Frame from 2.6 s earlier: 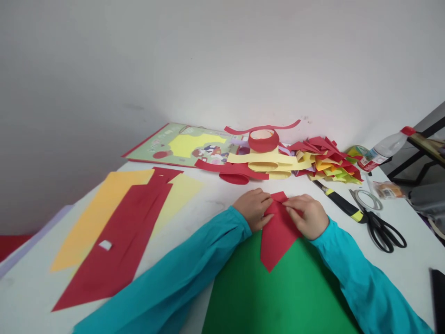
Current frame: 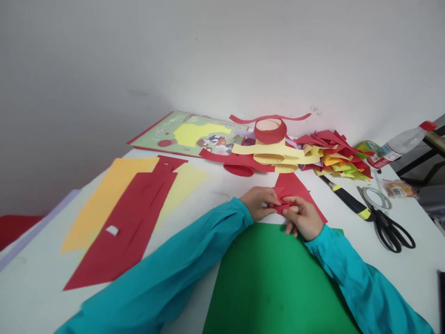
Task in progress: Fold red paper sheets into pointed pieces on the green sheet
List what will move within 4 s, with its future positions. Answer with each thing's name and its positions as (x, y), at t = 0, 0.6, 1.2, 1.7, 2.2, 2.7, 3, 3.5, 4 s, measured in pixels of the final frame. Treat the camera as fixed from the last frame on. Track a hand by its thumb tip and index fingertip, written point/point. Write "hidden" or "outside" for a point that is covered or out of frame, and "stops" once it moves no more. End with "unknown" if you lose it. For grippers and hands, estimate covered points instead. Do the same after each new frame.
left hand: (277, 210)/(281, 207) (275, 205)/(274, 206) (267, 215)/(278, 202) (283, 233)/(280, 200) (283, 233)/(281, 201) (283, 234)/(284, 204) (282, 235)/(286, 207) (281, 235)/(285, 208) (279, 232)/(285, 211)
right hand: (281, 209)/(282, 202) (276, 215)/(276, 211) (283, 209)/(280, 197) (283, 210)/(280, 195) (301, 211)/(294, 191) (298, 211)/(288, 200) (298, 213)/(287, 201) (299, 214)/(287, 210) (298, 211)/(288, 203)

